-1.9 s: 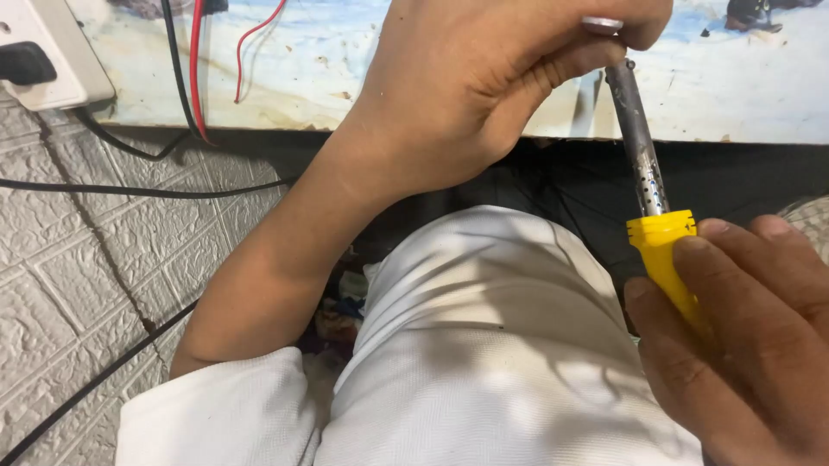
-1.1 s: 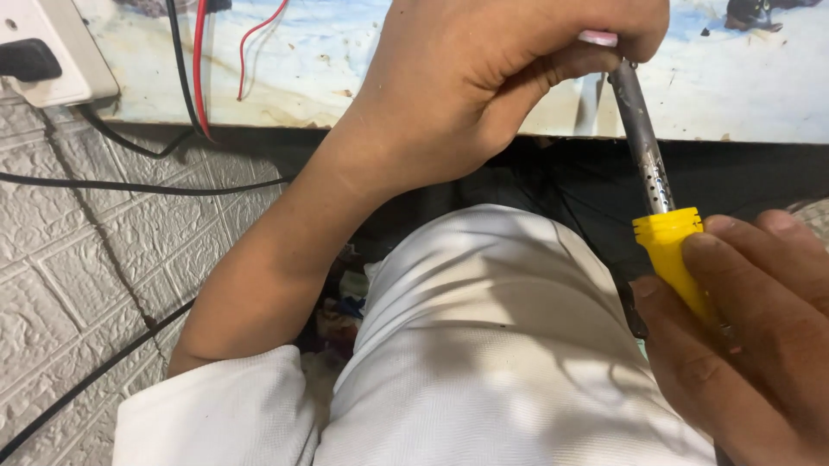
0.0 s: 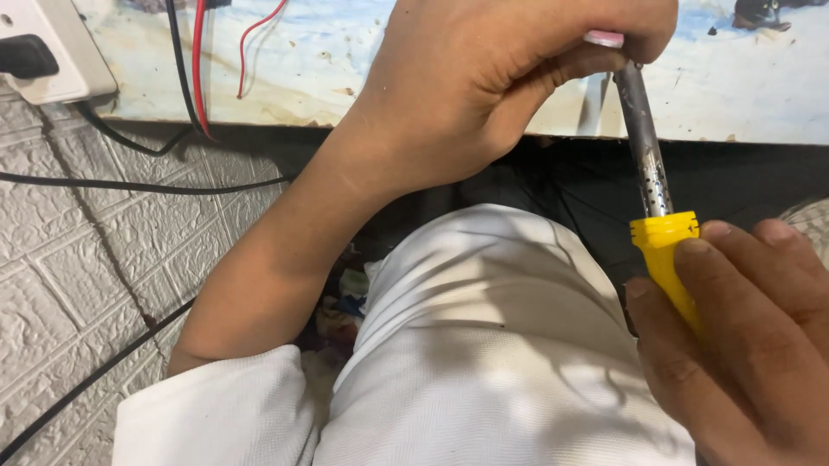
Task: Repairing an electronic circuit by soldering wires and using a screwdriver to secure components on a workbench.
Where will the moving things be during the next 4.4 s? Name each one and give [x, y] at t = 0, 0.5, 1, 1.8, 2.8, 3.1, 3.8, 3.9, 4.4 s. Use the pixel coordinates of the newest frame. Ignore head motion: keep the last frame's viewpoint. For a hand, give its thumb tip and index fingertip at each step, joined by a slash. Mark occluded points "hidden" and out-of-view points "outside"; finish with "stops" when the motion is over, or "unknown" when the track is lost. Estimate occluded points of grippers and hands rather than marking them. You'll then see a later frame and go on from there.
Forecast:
slim pinkish metal tool: [604, 39] [603, 33] [589, 11] [591, 41] [588, 41] [588, 38] [585, 46] stops
left hand: [610, 28]/[629, 62] [616, 29]/[643, 47] [588, 32]/[578, 48] [590, 35]/[621, 59] [612, 39]/[622, 61] [610, 38]/[623, 59] [591, 43]/[616, 66] [588, 45]/[619, 67] [581, 48]/[615, 68]
right hand: [643, 309]/[634, 288] [652, 323]/[639, 292] [664, 326]/[649, 290] [661, 316]/[649, 289] [639, 302]/[626, 287] [636, 293]/[626, 285] stops

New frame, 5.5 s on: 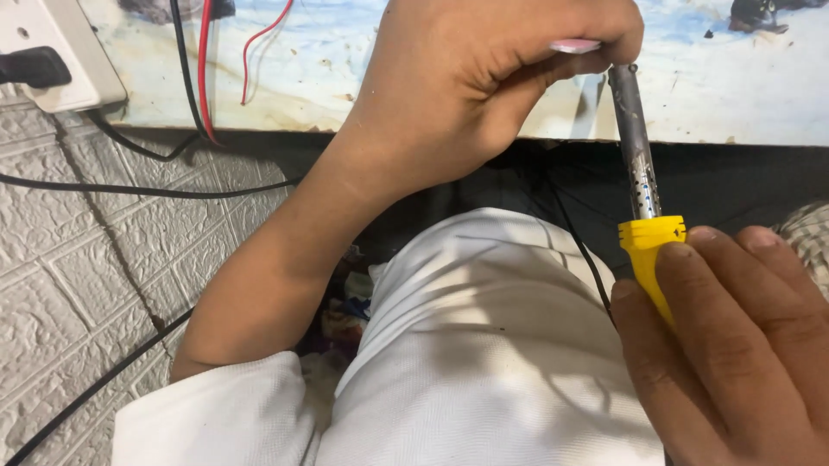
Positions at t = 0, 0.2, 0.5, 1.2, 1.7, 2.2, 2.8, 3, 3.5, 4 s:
yellow-handled soldering iron: [652, 237] [652, 236] [650, 234] [651, 235] [654, 232] [660, 235] [661, 229] [667, 225] [678, 228] [681, 232]
left hand: [589, 44]/[615, 62] [585, 48]/[610, 65] [575, 48]/[610, 62] [594, 43]/[616, 60] [603, 44]/[619, 60] [599, 41]/[617, 59] [607, 42]/[610, 65] [605, 43]/[614, 63] [610, 47]/[623, 62] [592, 45]/[621, 62]
right hand: [633, 301]/[621, 289] [640, 297]/[624, 290] [634, 298]/[619, 288] [626, 299]/[620, 287] [639, 295]/[627, 282] [653, 310]/[632, 287] [635, 302]/[650, 281] [645, 305]/[665, 271] [675, 323]/[679, 283] [673, 319]/[674, 282]

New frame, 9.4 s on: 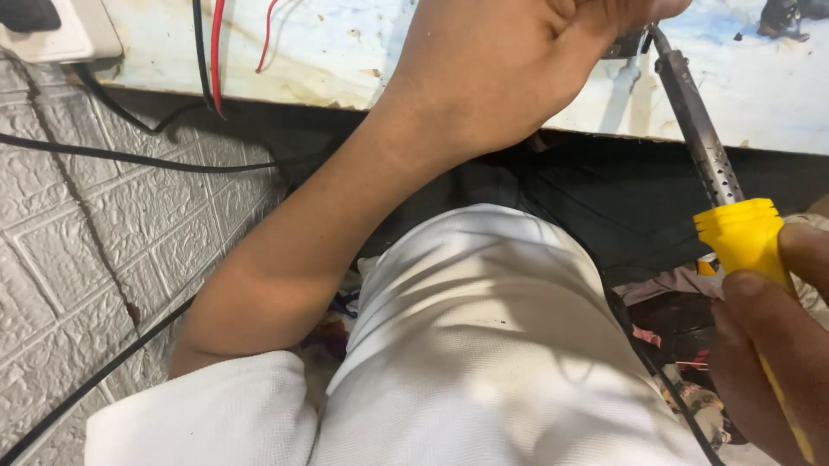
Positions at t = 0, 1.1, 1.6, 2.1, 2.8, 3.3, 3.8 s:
yellow-handled soldering iron: [737, 225] hidden [675, 233] [623, 236] stops
left hand: outside/[670, 11] [674, 2]/[532, 76] [662, 3]/[594, 42] [674, 7]/[565, 88] [664, 6]/[570, 57] [664, 1]/[552, 63] outside/[563, 57]

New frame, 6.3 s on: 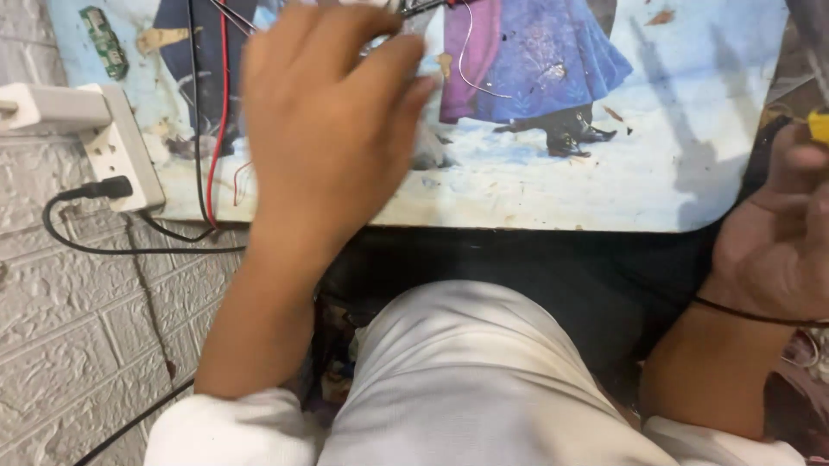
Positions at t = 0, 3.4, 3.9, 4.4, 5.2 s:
yellow-handled soldering iron: [819, 127] hidden [774, 217] [671, 262] [634, 262]
thin black circuit board strip: [509, 148] [509, 148] [509, 148] [495, 130] [499, 140]
left hand: [428, 68]/[413, 54] [454, 133]/[488, 108] [446, 147]/[469, 123] [438, 159]/[454, 154] [437, 155]/[450, 133]

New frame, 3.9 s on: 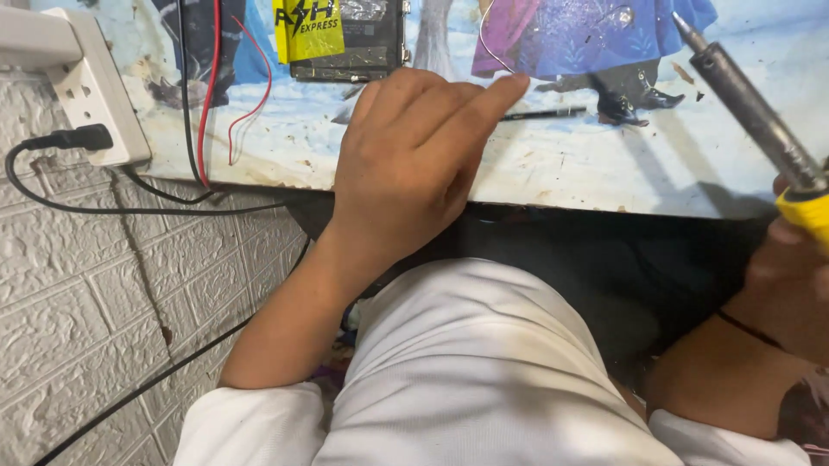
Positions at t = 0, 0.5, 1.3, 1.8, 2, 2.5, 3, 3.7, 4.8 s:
yellow-handled soldering iron: [810, 205] [715, 253] [674, 251] [657, 243] stops
thin black circuit board strip: [541, 114] [515, 88] [514, 100] [520, 104] [521, 103] [525, 101] [523, 99] [529, 91] [531, 86]
left hand: [479, 110]/[512, 80] [468, 124]/[489, 118] [469, 119]/[487, 92] [476, 118]/[492, 85] [476, 117]/[492, 86] [478, 119]/[494, 86] [480, 122]/[495, 83] [486, 124]/[499, 84] [485, 122]/[504, 80]
right hand: outside [705, 302]/[747, 309] [678, 292]/[707, 309] [661, 287]/[690, 303] [663, 288]/[692, 304] [671, 287]/[701, 305] [664, 284]/[694, 303] [663, 291]/[698, 298] [653, 295]/[695, 301]

